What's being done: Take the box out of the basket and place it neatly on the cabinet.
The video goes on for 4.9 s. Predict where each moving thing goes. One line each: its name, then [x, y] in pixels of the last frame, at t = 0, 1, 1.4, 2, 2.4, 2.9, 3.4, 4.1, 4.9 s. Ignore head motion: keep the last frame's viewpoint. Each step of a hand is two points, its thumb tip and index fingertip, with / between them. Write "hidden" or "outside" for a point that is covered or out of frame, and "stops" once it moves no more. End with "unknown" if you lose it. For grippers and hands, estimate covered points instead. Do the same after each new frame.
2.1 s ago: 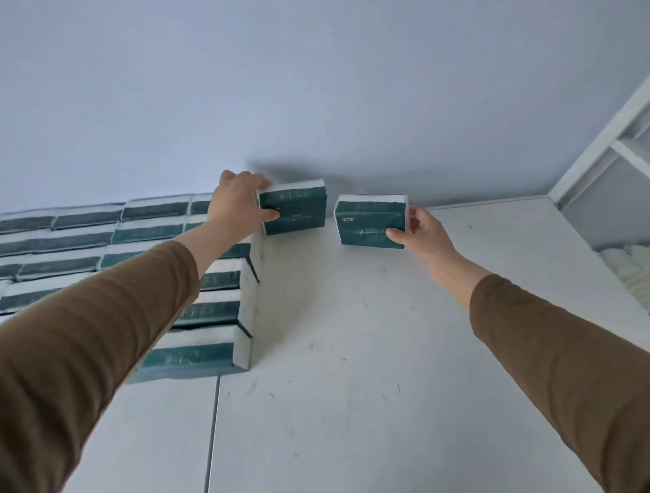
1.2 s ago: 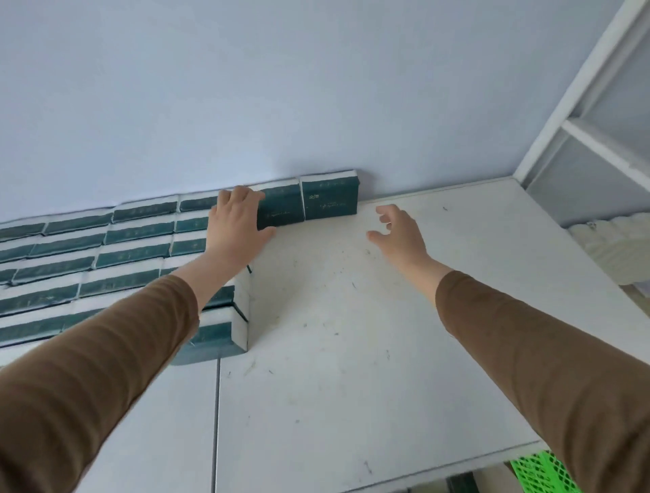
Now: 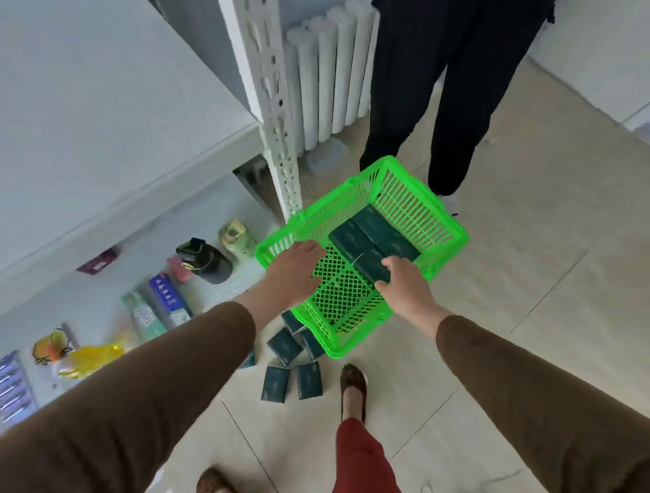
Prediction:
dark green tissue pack: [349, 240] [349, 259] [246, 269] outside outside outside outside stops
dark green tissue pack: [372, 266] [370, 271] [306, 249] outside outside outside outside stops
left hand: [319, 277]/[324, 250] [330, 250]/[337, 241] [237, 286]/[222, 266] outside outside outside outside outside [351, 239]/[358, 224]
right hand: [378, 282]/[385, 262] [376, 274]/[384, 261] [317, 273]/[327, 238] outside outside outside outside [83, 358]/[84, 331] [400, 256]/[406, 246]

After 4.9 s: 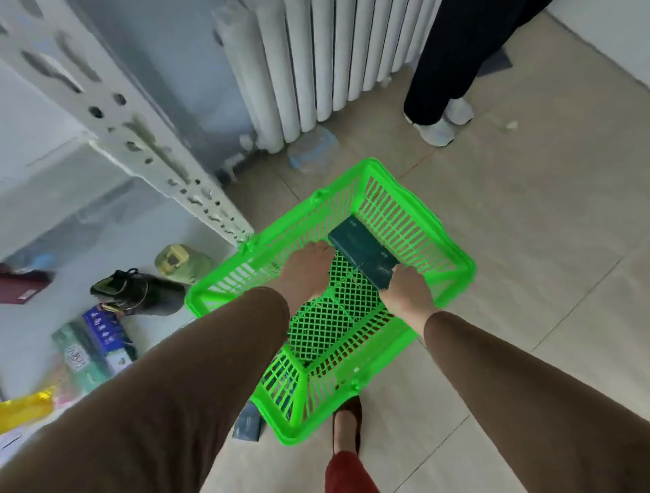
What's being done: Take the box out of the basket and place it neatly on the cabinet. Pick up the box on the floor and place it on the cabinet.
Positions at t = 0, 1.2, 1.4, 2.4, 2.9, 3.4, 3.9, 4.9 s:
dark green tissue pack: [352, 240] [138, 346] outside outside outside outside stops
dark green tissue pack: [382, 267] [244, 320] outside outside outside outside stops
left hand: [320, 271]/[331, 249] [121, 378]/[90, 336] outside unknown
right hand: [386, 291]/[395, 276] [267, 340]/[277, 279] outside outside outside outside outside [278, 441]/[298, 428]

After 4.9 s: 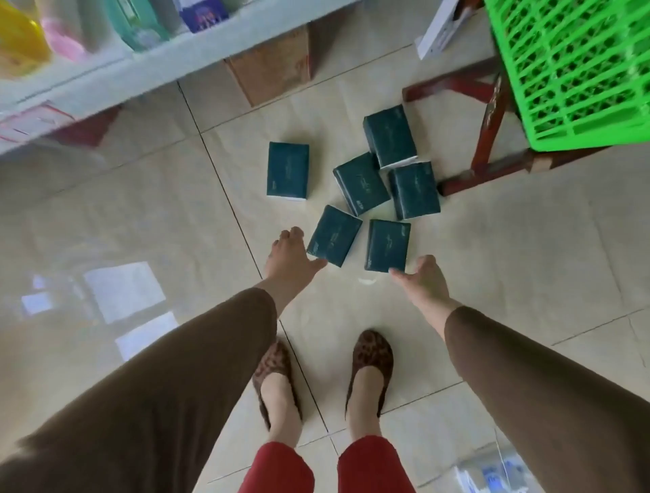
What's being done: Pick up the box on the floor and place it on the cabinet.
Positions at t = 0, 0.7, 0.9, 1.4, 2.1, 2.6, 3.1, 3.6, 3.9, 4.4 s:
dark green tissue pack: [334, 236] [277, 237] outside hidden hidden hidden hidden hidden hidden hidden
dark green tissue pack: [388, 246] [382, 234] [371, 14] hidden hidden hidden hidden hidden hidden hidden
left hand: [326, 259]/[302, 235] [267, 250]/[244, 237] outside unknown
right hand: [388, 268]/[414, 263] [377, 265]/[414, 247] [370, 159]/[594, 68] unknown

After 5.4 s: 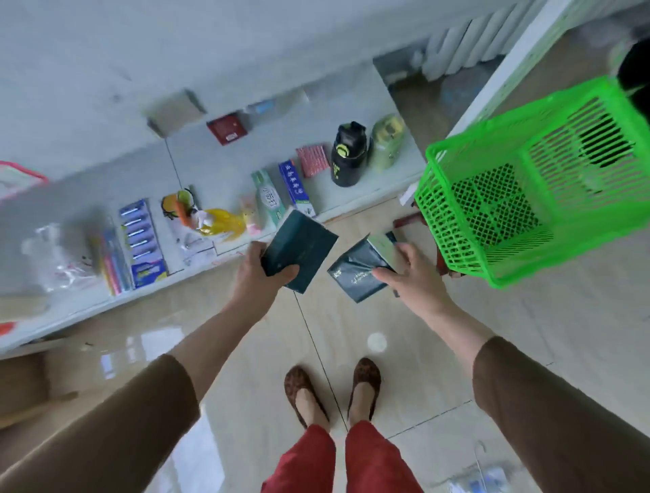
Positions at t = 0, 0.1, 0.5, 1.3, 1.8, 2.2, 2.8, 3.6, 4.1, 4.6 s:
dark green tissue pack: [299, 250] [275, 227] [58, 46] outside outside outside stops
dark green tissue pack: [364, 267] [360, 244] [264, 38] outside outside outside stops
dark green tissue pack: [386, 252] [386, 252] [386, 252] [386, 252] [386, 252] [386, 252] [386, 252] [386, 252] [390, 253] [361, 280]
dark green tissue pack: [402, 280] [402, 280] [402, 280] [402, 280] [402, 280] [402, 280] [402, 280] [402, 280] [403, 282] [398, 297]
left hand: [294, 268]/[276, 257] [260, 249]/[242, 234] outside outside outside outside [336, 245]/[336, 214] [375, 277]/[369, 261] [389, 264]/[380, 239] [356, 285]/[346, 271]
right hand: [374, 271]/[386, 252] [375, 252]/[390, 227] [316, 57]/outside outside outside outside [426, 259]/[426, 246] [409, 306]/[420, 303] [393, 289]/[414, 284] [398, 306]/[408, 300]

